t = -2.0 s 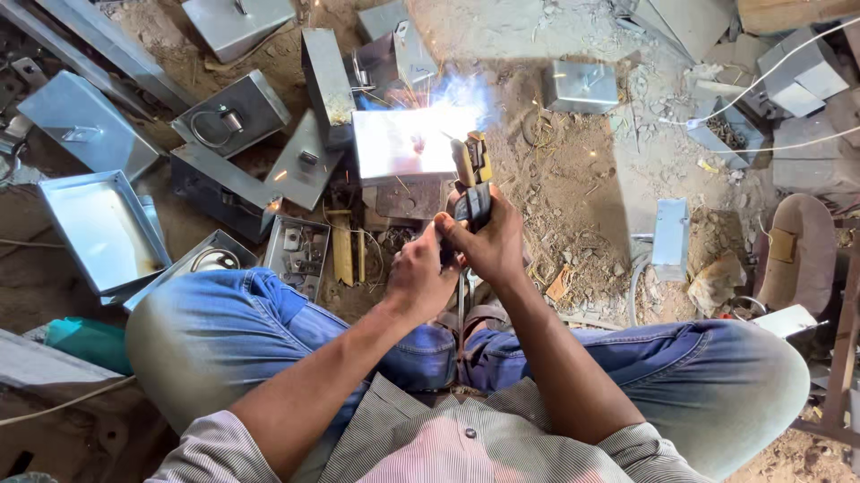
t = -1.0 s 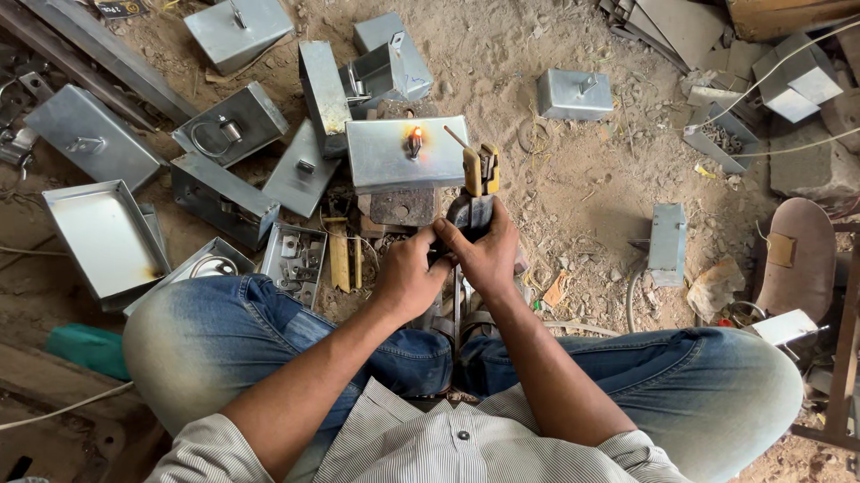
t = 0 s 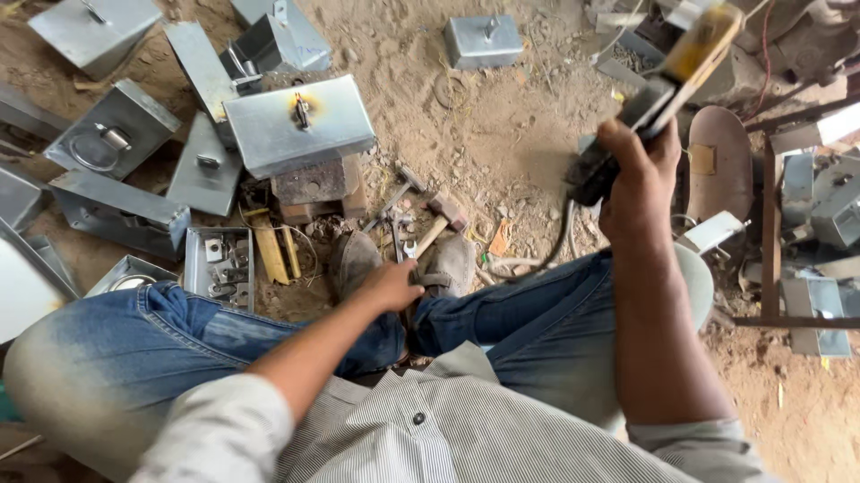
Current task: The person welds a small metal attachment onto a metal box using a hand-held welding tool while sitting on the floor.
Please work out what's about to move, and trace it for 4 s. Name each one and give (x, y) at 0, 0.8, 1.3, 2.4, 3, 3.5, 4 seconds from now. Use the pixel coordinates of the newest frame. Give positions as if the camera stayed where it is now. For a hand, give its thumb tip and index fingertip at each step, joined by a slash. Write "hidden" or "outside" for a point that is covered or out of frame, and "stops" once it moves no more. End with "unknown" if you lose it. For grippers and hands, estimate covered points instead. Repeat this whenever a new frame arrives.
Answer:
yellow and black welding electrode holder: (650, 107) (578, 162) (653, 124) (539, 114) (550, 131) (525, 136) (503, 151)
small hammer with long metal handle: (395, 237) (409, 239) (427, 186) (405, 160) stops
left hand: (420, 290)/(412, 267) (421, 282)/(420, 278) (423, 203)/(423, 196) (393, 305)/(367, 303) (229, 247)/(224, 233) (252, 271)/(254, 258) (253, 272)/(247, 246)
right hand: (606, 127)/(624, 110) (571, 157)/(559, 155) (632, 125)/(620, 115) (586, 73)/(514, 99) (605, 104)/(526, 119) (563, 113)/(501, 123) (531, 134)/(482, 144)

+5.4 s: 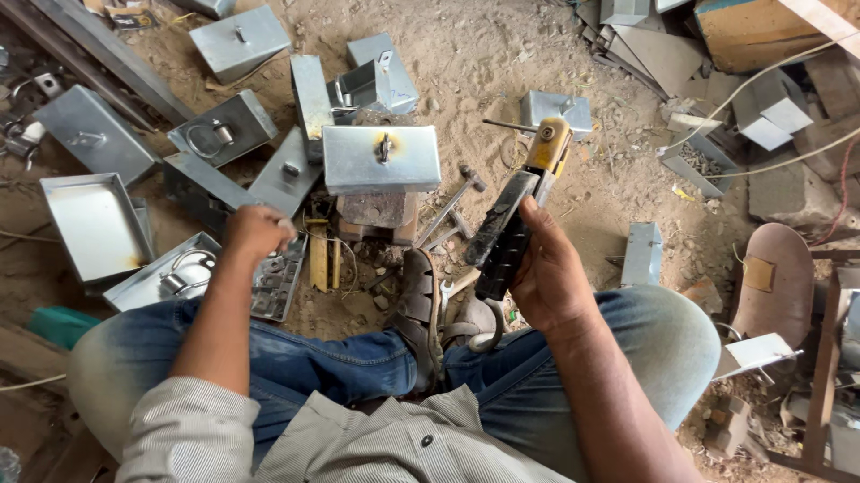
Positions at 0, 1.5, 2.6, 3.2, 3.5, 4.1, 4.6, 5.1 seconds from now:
yellow and black welding electrode holder: (520, 208) (530, 194) (532, 200) (536, 199) (533, 200) (528, 202) (510, 199) (512, 203)
left hand: (292, 232)/(293, 226) (373, 301)/(373, 305) (374, 302)/(376, 306) (365, 298)/(365, 299) (357, 276)/(353, 271) (358, 216)/(353, 197) (356, 216)/(353, 209) (361, 212)/(354, 196)
right hand: (533, 204)/(505, 213) (541, 193)/(516, 194) (539, 197)/(521, 197) (543, 197)/(523, 199) (541, 196)/(514, 202) (540, 194)/(511, 198) (527, 186)/(490, 196) (526, 189)/(492, 199)

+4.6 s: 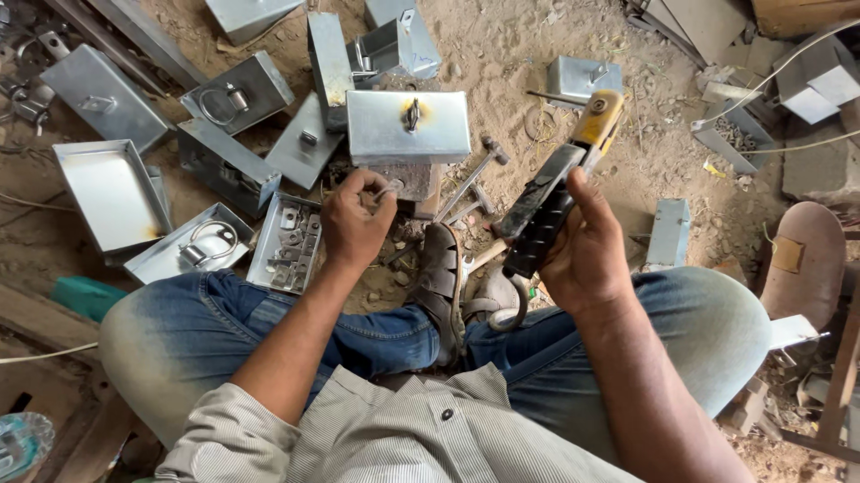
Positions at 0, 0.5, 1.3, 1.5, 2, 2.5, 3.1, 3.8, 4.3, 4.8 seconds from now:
yellow and black welding electrode holder: (559, 185) (561, 190) (558, 194) (557, 191) (494, 166) (426, 174) (415, 171) stops
small metal tab with a hole: (384, 192) (388, 188) (371, 162) (373, 156) stops
left hand: (385, 193)/(382, 186) (391, 190)/(384, 172) (379, 180)/(379, 177) (378, 175)/(372, 169) (379, 170)/(367, 173) (371, 167)/(358, 170) (370, 167)/(355, 166) (376, 165)/(355, 177) stops
right hand: (580, 172)/(537, 180) (578, 175)/(538, 183) (573, 186)/(537, 185) (556, 191)/(538, 185) (467, 189)/(490, 175) (402, 212)/(443, 187) (391, 208)/(431, 189) (388, 208)/(429, 188) (391, 209)/(431, 186) (390, 208)/(428, 196)

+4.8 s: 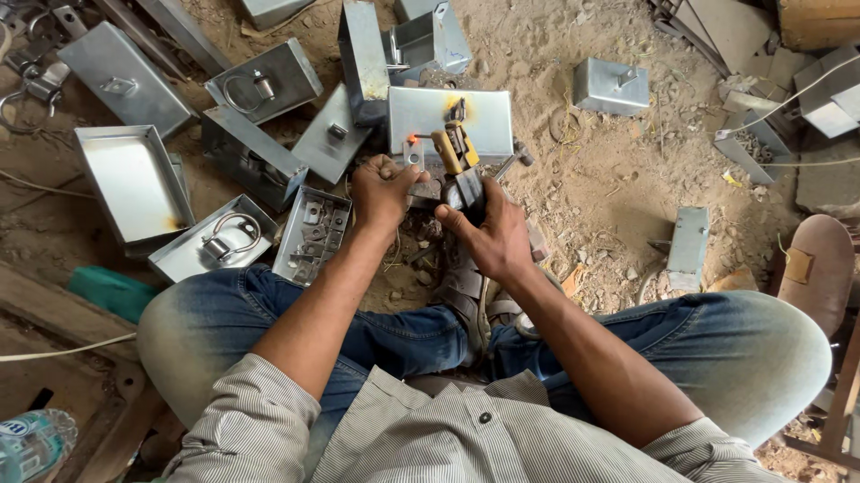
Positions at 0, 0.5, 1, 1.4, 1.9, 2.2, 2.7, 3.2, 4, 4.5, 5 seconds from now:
right hand: (436, 209)/(469, 198) (436, 211)/(469, 197) (437, 210)/(470, 190) (438, 212)/(470, 197) (434, 220)/(470, 193) (439, 207)/(464, 197) (436, 210)/(466, 201) (438, 212)/(464, 202) (437, 210)/(469, 196) (439, 213)/(464, 193) (456, 205)/(472, 180)

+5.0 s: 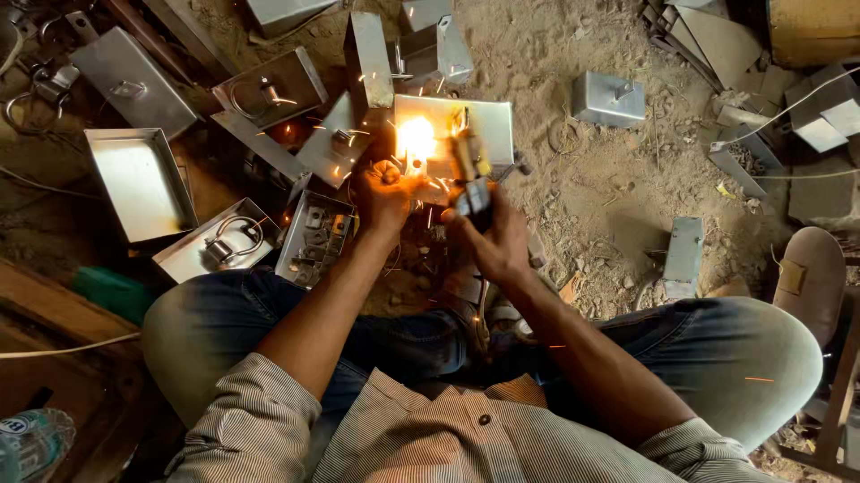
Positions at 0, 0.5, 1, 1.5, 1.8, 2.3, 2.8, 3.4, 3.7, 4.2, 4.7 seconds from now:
left hand: (414, 173)/(398, 178) (419, 169)/(395, 179) (422, 183)/(425, 192) (430, 203)/(452, 240) (430, 203)/(454, 232) (432, 203)/(454, 236) (441, 208)/(468, 220) (441, 218)/(460, 222) (444, 218)/(462, 231) (445, 222)/(461, 239) (444, 219)/(464, 229)
right hand: (457, 211)/(474, 187) (453, 209)/(478, 197) (445, 214)/(474, 199) (446, 217)/(473, 204) (447, 219)/(475, 202) (453, 218)/(481, 202) (455, 212)/(478, 201) (449, 218)/(476, 212) (449, 218)/(478, 211) (449, 220)/(477, 212) (452, 220)/(473, 205)

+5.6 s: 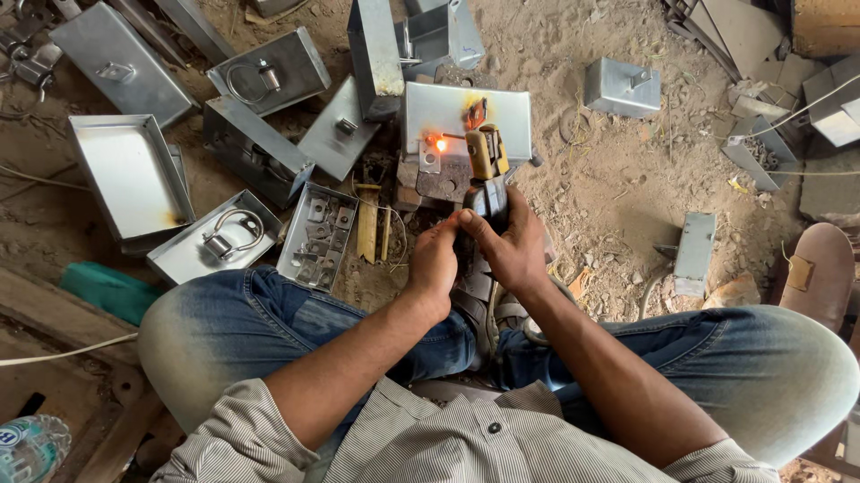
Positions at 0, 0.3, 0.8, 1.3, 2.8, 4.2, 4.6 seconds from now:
yellow and black welding electrode holder: (486, 178) (482, 180) (475, 182) (498, 173) (449, 209) (472, 193) (538, 161)
left hand: (453, 218)/(469, 216) (450, 216)/(468, 216) (446, 217)/(467, 220) (454, 211)/(474, 210) (420, 228)/(450, 237) (445, 227)/(463, 226) (491, 227)/(497, 215)
right hand: (461, 214)/(484, 200) (457, 213)/(482, 203) (454, 218)/(488, 198) (470, 207)/(490, 195) (436, 246)/(461, 200) (448, 233)/(488, 196) (506, 201)/(523, 184)

